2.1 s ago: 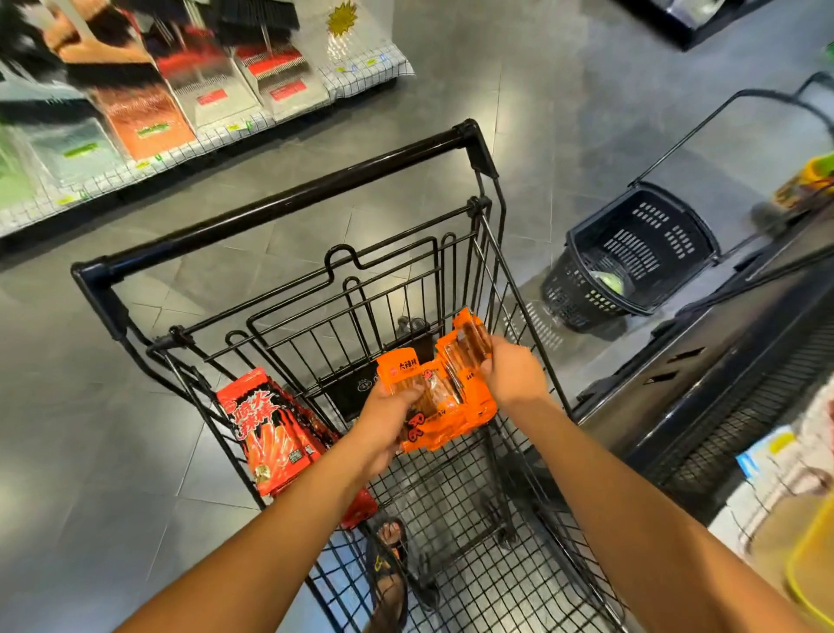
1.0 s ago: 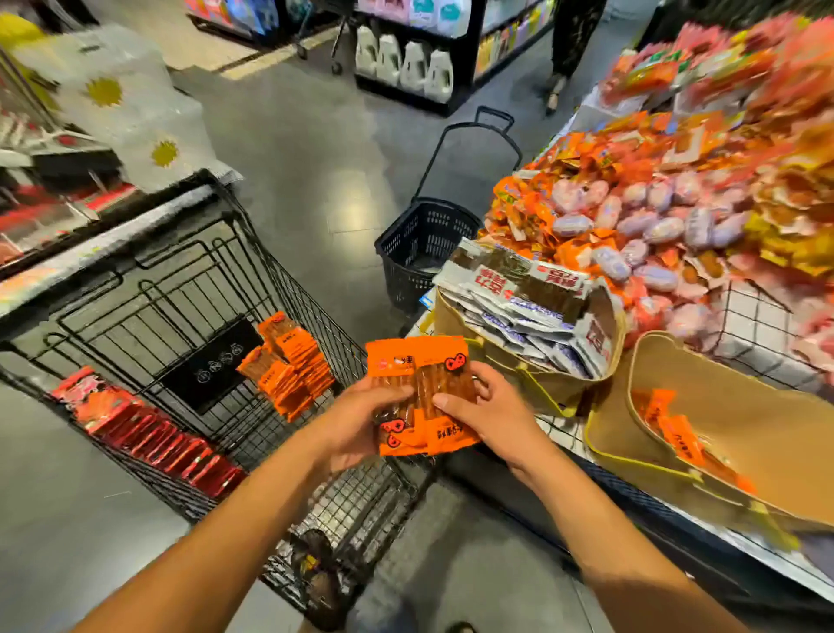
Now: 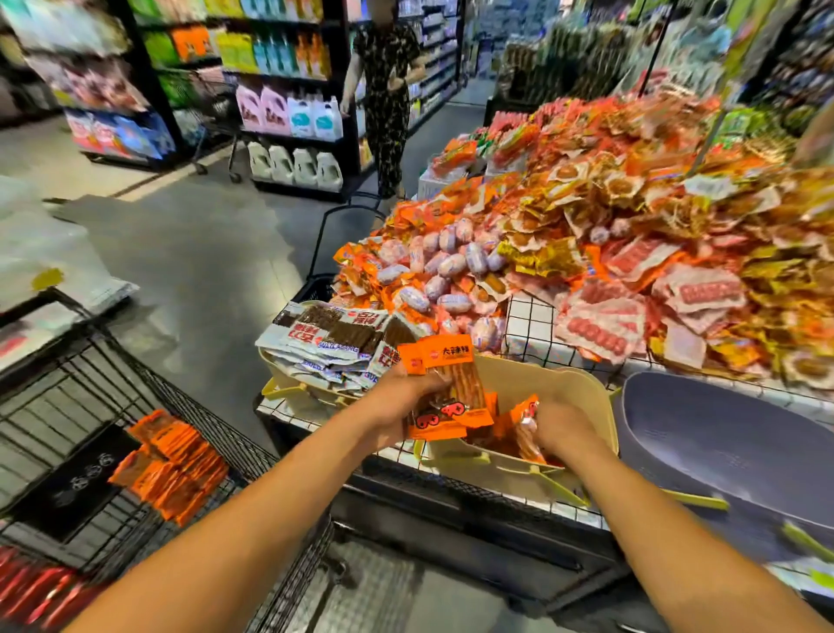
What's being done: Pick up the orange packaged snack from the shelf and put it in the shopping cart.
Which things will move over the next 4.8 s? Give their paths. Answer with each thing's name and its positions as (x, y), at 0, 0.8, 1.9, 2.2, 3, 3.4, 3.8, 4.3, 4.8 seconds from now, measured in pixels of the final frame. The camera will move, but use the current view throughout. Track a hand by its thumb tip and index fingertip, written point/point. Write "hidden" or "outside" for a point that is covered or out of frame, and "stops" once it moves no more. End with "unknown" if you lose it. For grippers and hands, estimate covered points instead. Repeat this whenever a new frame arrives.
bunch of orange snack packets: (444, 386) (471, 404) (463, 417) stops
bunch of orange snack packets: (524, 428) (533, 418) (507, 440) stops
bunch of orange snack packets: hidden hidden hidden hidden (48, 458) (86, 466) (91, 473) outside outside
left hand: (450, 382)/(455, 371) (481, 396)/(487, 400) (434, 405)/(440, 385) (288, 453)/(288, 402) (2, 478)/outside outside outside (5, 431)/(14, 440) (47, 479)/(54, 476)
right hand: (531, 419)/(536, 416) (538, 402)/(536, 387) (474, 392)/(471, 387) (331, 422)/(324, 393) (119, 481)/(129, 464) (127, 480)/(139, 463) (124, 494)/(142, 461) (18, 476)/(59, 437) (120, 444)/(138, 425)

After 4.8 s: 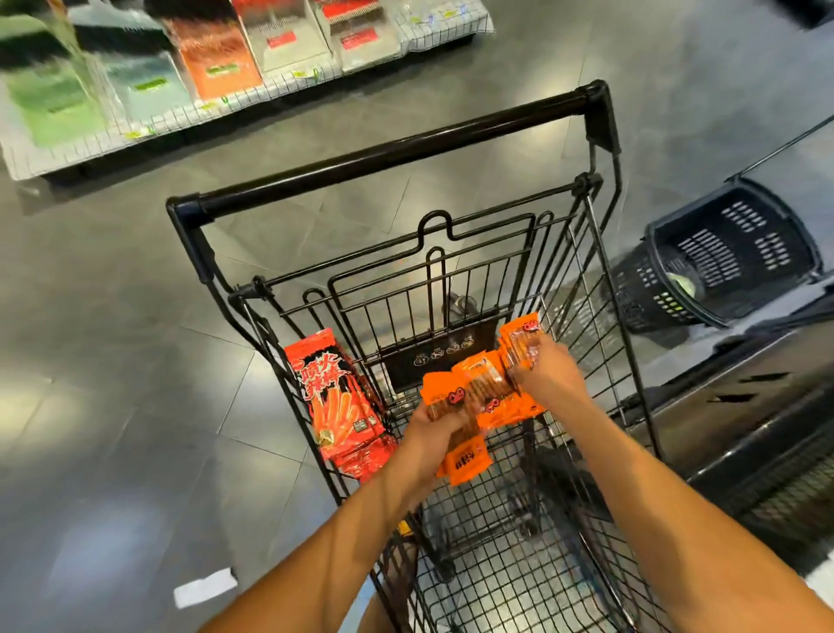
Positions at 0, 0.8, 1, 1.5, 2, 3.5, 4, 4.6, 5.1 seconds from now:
bunch of orange snack packets: (453, 424) (473, 424) (504, 451) outside outside outside hidden hidden hidden
bunch of orange snack packets: (521, 347) (521, 364) (547, 443) outside outside outside hidden hidden hidden
left hand: (471, 416)/(467, 402) (486, 414)/(483, 400) (518, 448)/(523, 440) outside outside outside outside outside (399, 551)/(414, 496)
right hand: (513, 371)/(532, 350) (539, 392)/(551, 337) (542, 475)/(546, 422) outside outside outside outside outside (496, 579)/(515, 536)

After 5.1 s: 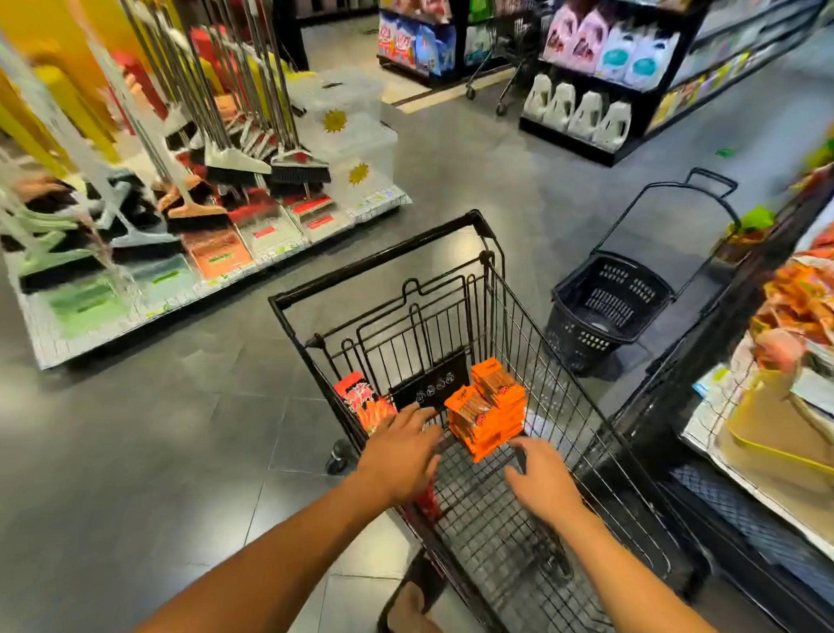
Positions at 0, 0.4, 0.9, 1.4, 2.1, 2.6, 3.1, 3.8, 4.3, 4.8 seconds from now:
bunch of orange snack packets: (468, 407) (468, 407) (468, 407) (453, 398) (438, 425) (443, 413) (499, 493) outside outside outside
bunch of orange snack packets: hidden hidden hidden hidden (465, 382) (506, 389) (609, 571) outside outside outside
left hand: (438, 454)/(438, 427) (457, 400)/(460, 378) (460, 393)/(462, 381) (473, 368)/(470, 377) (453, 393)/(451, 394) (462, 384)/(468, 393) (535, 502)/(540, 510) outside outside outside
right hand: (504, 472)/(508, 449) (506, 402)/(505, 394) (493, 385)/(502, 376) (457, 389)/(455, 387) (467, 413)/(484, 379) (485, 405)/(509, 391) (646, 575)/(607, 548) outside outside outside

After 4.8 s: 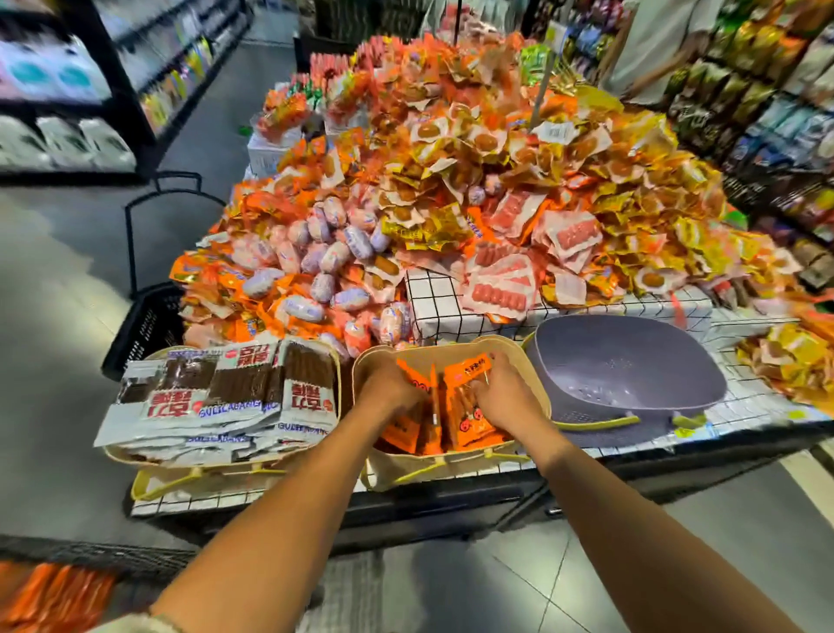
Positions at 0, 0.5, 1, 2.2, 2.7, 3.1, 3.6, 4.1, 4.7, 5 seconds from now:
bunch of orange snack packets: (409, 407) (426, 415) (416, 408) stops
left hand: (430, 391)/(423, 387) (415, 402)/(412, 370) outside/(318, 607) outside outside outside outside outside outside outside
right hand: (472, 383)/(488, 356) (477, 397)/(476, 376) (387, 606)/(370, 586) outside outside outside outside outside outside outside

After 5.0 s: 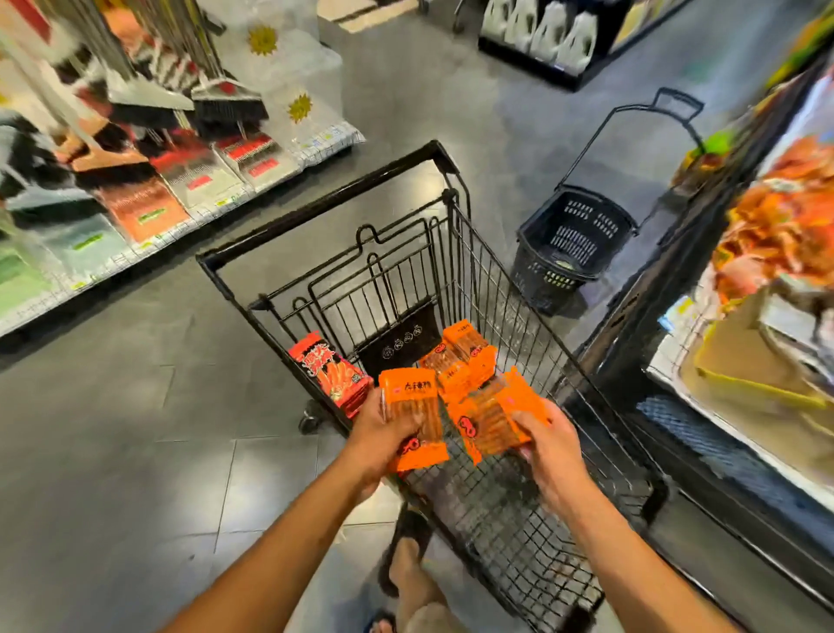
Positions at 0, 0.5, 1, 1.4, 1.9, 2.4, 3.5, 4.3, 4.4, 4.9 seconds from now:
bunch of orange snack packets: (413, 418) (515, 525) outside outside outside outside hidden hidden hidden hidden
bunch of orange snack packets: (496, 415) (652, 559) outside outside outside outside hidden hidden hidden hidden
bunch of orange snack packets: hidden hidden hidden hidden hidden hidden (518, 387) (468, 330) (464, 330) (466, 321)
left hand: (420, 423)/(411, 396) (519, 512)/(537, 489) outside outside outside outside (535, 611)/(526, 570) (465, 429)/(458, 412) (463, 426)/(457, 413) (462, 374)/(456, 371)
right hand: (513, 413)/(517, 399) (695, 554)/(682, 527) outside outside outside outside (595, 581)/(582, 561) (469, 356)/(472, 331) (467, 355)/(467, 327) (473, 339)/(472, 328)

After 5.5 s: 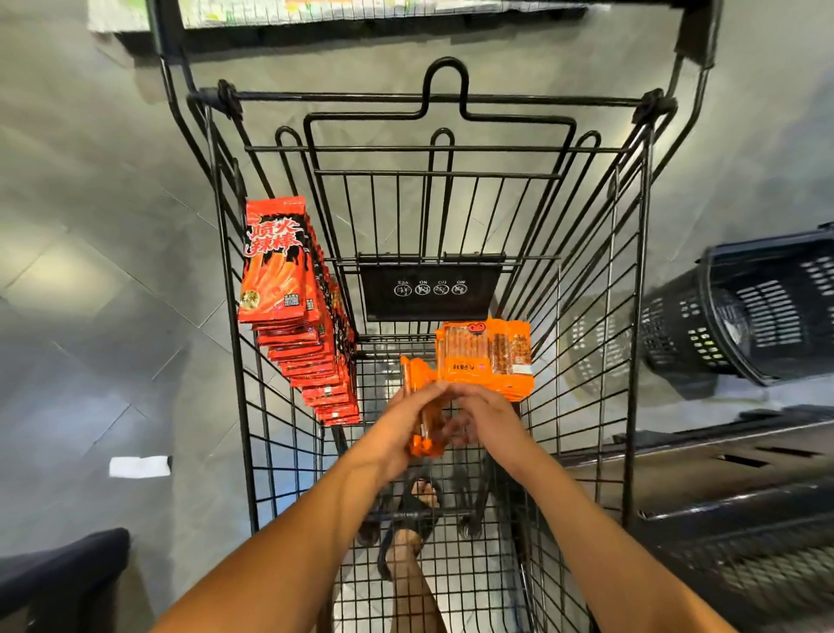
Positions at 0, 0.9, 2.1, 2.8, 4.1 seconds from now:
bunch of orange snack packets: (422, 407) (387, 429) outside hidden hidden
bunch of orange snack packets: (465, 351) (462, 361) outside hidden hidden
left hand: (446, 385)/(446, 396) (405, 408)/(404, 413) outside unknown
right hand: (461, 396)/(444, 386) (470, 368)/(457, 343) outside unknown

